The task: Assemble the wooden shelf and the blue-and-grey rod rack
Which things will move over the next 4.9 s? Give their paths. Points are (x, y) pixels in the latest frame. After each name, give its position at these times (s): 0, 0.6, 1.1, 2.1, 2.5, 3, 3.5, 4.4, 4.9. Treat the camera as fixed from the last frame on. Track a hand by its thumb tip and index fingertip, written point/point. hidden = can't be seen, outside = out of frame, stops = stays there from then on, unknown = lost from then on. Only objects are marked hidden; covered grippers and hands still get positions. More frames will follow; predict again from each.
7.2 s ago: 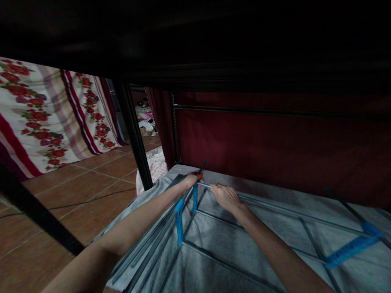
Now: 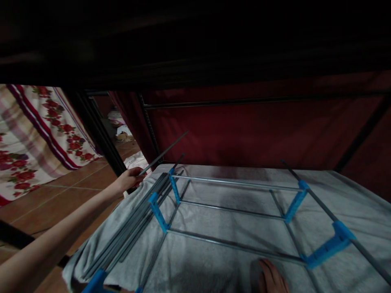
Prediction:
grey metal rod: (156, 160) (180, 193) (216, 207) (213, 209) (212, 207) (214, 207) (215, 210) (215, 208) (214, 205)
left hand: (151, 175)/(147, 176) (209, 202)/(215, 200) (238, 217)/(241, 216) (239, 214)/(246, 209) (235, 211)/(242, 207) (236, 211)/(244, 207) (236, 213)/(243, 208) (237, 212)/(245, 207) (243, 209)/(244, 206)

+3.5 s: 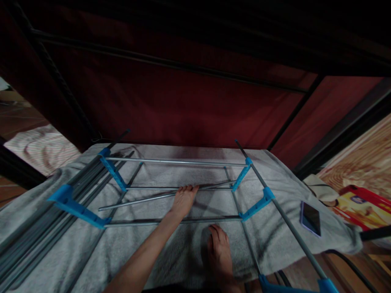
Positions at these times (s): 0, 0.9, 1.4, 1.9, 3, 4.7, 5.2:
grey metal rod: (169, 195) (169, 192) (168, 189) (170, 186) (176, 188) (177, 189) (170, 188)
blue-and-grey rod rack frame: (177, 200) (177, 200) (177, 200) hidden (183, 208) (179, 200) (174, 199)
left hand: (191, 194)/(198, 188) (191, 193)/(200, 187) (197, 189)/(199, 185) (199, 186)/(199, 185) (196, 189)/(199, 184) (104, 179)/(123, 184) (106, 180)/(118, 182)
right hand: (212, 239)/(209, 228) (212, 239)/(209, 228) (223, 228)/(219, 217) unknown

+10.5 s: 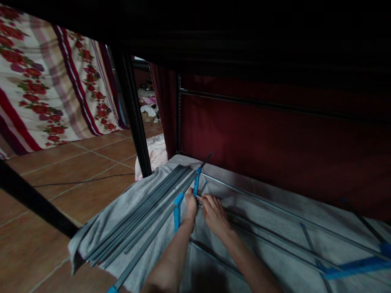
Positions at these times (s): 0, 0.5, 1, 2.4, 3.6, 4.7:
right hand: (205, 206)/(200, 198) (226, 190)/(226, 192) (227, 191)/(227, 193) (227, 191)/(227, 193) (227, 191)/(227, 191) (248, 199)/(252, 199)

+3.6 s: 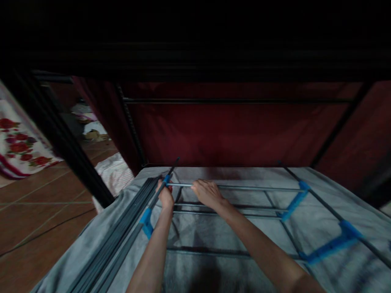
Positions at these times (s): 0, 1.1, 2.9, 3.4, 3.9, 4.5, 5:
left hand: (160, 178)/(167, 182) (162, 179)/(167, 182) (163, 198)/(172, 201) (165, 199)/(172, 199) (165, 199)/(173, 200) (165, 200)/(173, 200) (162, 187)/(169, 186)
right hand: (192, 189)/(194, 188) (213, 188)/(217, 186) (251, 192)/(259, 193) (255, 189)/(257, 190) (254, 189)/(257, 191) (253, 189)/(255, 190) (235, 189)/(240, 190)

